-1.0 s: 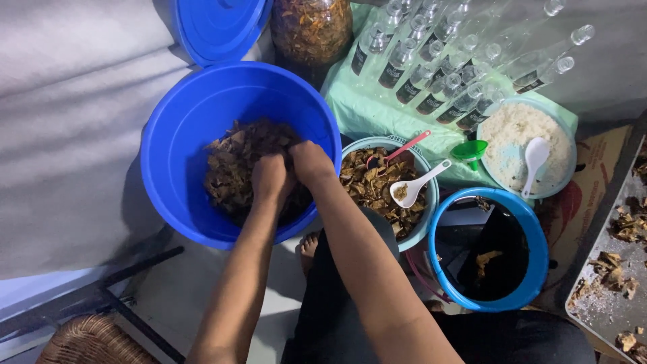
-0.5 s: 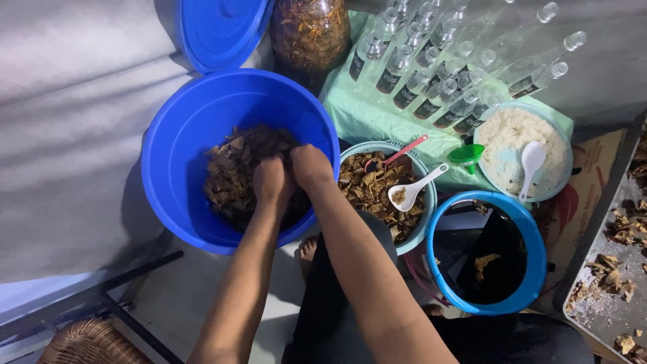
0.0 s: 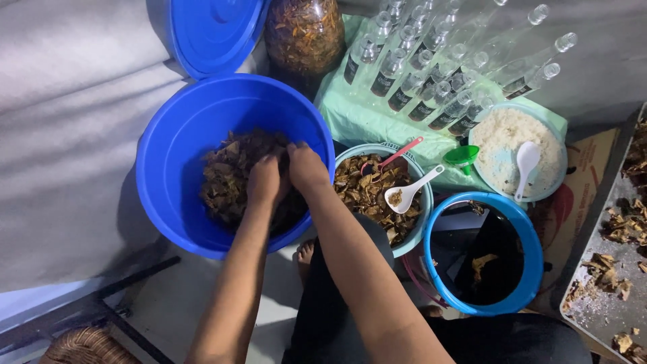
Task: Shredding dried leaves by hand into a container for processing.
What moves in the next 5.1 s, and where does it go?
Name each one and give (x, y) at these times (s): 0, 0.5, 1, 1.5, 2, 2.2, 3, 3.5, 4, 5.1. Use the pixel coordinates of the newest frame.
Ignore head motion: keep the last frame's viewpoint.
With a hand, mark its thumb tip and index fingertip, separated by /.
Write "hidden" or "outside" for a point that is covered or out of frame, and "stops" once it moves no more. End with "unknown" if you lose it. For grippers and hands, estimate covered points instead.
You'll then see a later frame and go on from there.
left hand: (272, 167)/(276, 171) (272, 171)/(270, 160) (271, 164)/(271, 167) (273, 159)/(275, 150) (271, 164)/(274, 170) (269, 166)/(270, 171) (262, 178)/(264, 181) (266, 185)/(267, 182) (404, 168)/(396, 163) outside
right hand: (300, 157)/(292, 151) (300, 161)/(290, 159) (301, 163)/(290, 161) (298, 158)/(287, 154) (289, 163)/(292, 163) (290, 162)/(291, 163) (300, 168)/(304, 169) (300, 184)/(301, 180) (423, 187)/(421, 180) outside

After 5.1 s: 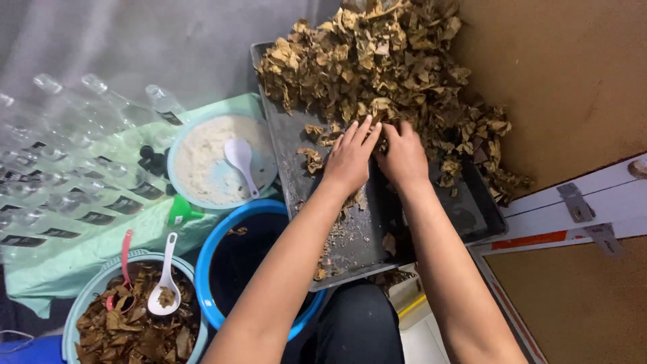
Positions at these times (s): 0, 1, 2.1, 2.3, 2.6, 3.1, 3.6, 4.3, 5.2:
handful of dried brown leaves: (381, 136) (362, 173) (354, 186) (357, 195) (355, 204) (351, 201) (350, 194) (207, 253) outside
left hand: (359, 156)/(375, 124) (343, 176)/(352, 157) (335, 186)/(340, 192) (338, 204)/(346, 179) (333, 224)/(345, 175) (334, 197)/(336, 207) (331, 189)/(332, 208) (182, 264)/(194, 265) outside
right hand: (378, 156)/(386, 127) (370, 188)/(363, 155) (362, 202)/(350, 185) (360, 216)/(352, 184) (356, 225)/(351, 189) (355, 210)/(351, 201) (352, 199)/(348, 190) (218, 255)/(209, 250) outside

